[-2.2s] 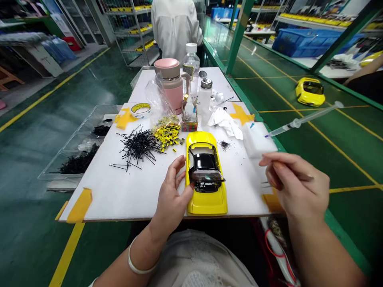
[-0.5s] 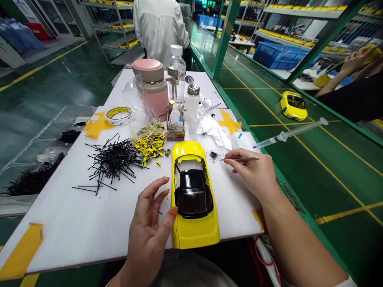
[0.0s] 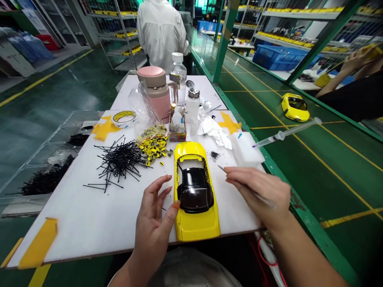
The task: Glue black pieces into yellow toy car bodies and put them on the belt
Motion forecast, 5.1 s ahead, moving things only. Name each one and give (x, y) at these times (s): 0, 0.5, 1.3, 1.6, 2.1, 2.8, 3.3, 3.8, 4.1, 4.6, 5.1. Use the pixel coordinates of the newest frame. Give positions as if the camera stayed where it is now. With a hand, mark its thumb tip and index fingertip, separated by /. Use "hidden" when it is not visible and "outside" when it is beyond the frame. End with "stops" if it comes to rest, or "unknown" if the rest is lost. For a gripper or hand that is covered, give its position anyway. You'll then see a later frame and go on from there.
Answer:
metal tweezers: (248, 187) (240, 221) (238, 221) (248, 212) (246, 209) (247, 207) (248, 207) (247, 206) (248, 206) (248, 206) (256, 205)
right hand: (233, 179)/(224, 178) (234, 211)/(221, 204) (233, 213)/(219, 207) (234, 203)/(228, 201) (228, 200)/(225, 200) (229, 200)/(227, 200) (229, 199)/(227, 200) (229, 198)/(228, 199) (229, 198)/(227, 200) (230, 199)/(226, 200) (236, 198)/(236, 200)

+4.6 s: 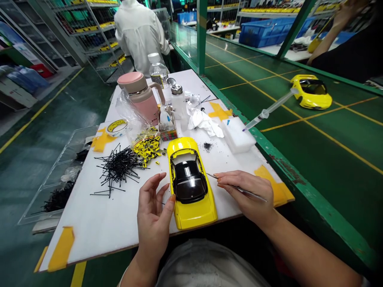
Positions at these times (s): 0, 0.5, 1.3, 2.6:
metal tweezers: (238, 188) (245, 185) (214, 172) (214, 171)
right hand: (222, 185)/(217, 185) (227, 183)/(225, 184) (216, 170)/(206, 173) (211, 169)/(206, 173)

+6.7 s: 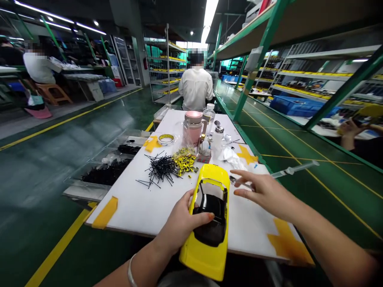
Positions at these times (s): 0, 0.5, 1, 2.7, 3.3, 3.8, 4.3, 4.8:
yellow toy car body: (208, 217) (213, 209) (217, 200) (214, 206) stops
metal tweezers: (244, 184) hidden hidden hidden hidden (280, 237) (272, 237) (271, 237)
clear glue syringe: (292, 170) (292, 170) (295, 169) hidden hidden (258, 232) (247, 230) (246, 231)
thin black plastic piece: hidden hidden hidden hidden (157, 183) (191, 190) (193, 194) (192, 194)
left hand: (217, 215)/(208, 192) (210, 219)/(208, 190) (231, 221)/(241, 214) (162, 184)/(165, 180) (157, 186)/(162, 190) (190, 191)/(192, 189) (192, 196)/(194, 193) (192, 196)/(193, 193)

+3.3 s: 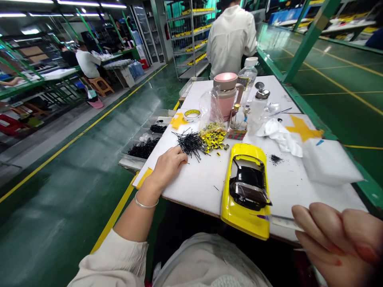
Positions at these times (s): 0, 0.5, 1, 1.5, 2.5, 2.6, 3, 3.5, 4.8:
metal tweezers: hidden (370, 245) (350, 241) (347, 240) outside outside outside outside outside
clear glue syringe: hidden (322, 230) (300, 224) (299, 225) (351, 236) (351, 236) (349, 232) outside outside
thin black plastic piece: (184, 159) (220, 167) (222, 172) (221, 171) (221, 171) (221, 171) (221, 171) (220, 172) (214, 169)
left hand: (184, 161)/(189, 165) (218, 168)/(221, 166) (221, 174)/(223, 171) (221, 173)/(222, 170) (220, 174)/(220, 170) (220, 174)/(220, 170) (220, 174)/(220, 170) (218, 174)/(218, 170) (214, 172)/(209, 168)

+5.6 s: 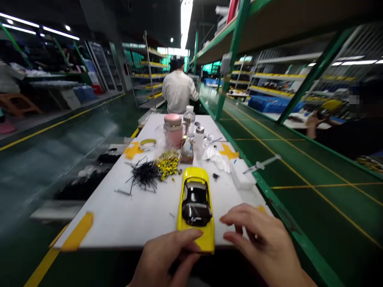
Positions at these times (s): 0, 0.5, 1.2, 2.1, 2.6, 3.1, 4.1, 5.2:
metal tweezers: hidden hidden hidden hidden hidden (264, 205) (242, 191) (240, 194)
thin black plastic piece: (183, 224) (199, 254) hidden hidden hidden hidden hidden hidden
left hand: (197, 262)/(208, 245) (187, 262)/(191, 249) (181, 213)/(172, 194) (187, 217)/(180, 190) (187, 216)/(180, 190) (182, 207)/(180, 192) (180, 212)/(181, 199) (179, 212)/(180, 199)
right hand: (231, 225)/(229, 222) (209, 253)/(206, 256) (208, 227)/(205, 229) (215, 230)/(209, 224) (222, 222)/(213, 220) (243, 205)/(244, 208) (232, 187)/(228, 185) (232, 189)/(227, 189)

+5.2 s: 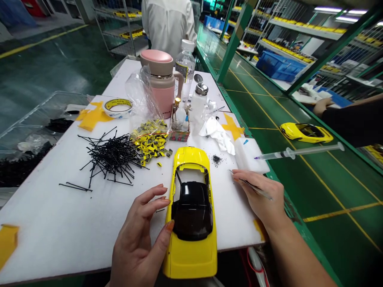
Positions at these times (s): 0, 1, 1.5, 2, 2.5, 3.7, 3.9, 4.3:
metal tweezers: (251, 186) (263, 195) (263, 199) (257, 208) (255, 214) (259, 223) stops
right hand: (239, 178)/(232, 178) (238, 188)/(238, 185) (237, 192)/(238, 188) (234, 198)/(231, 196) (232, 202)/(227, 200) (235, 209)/(231, 205) stops

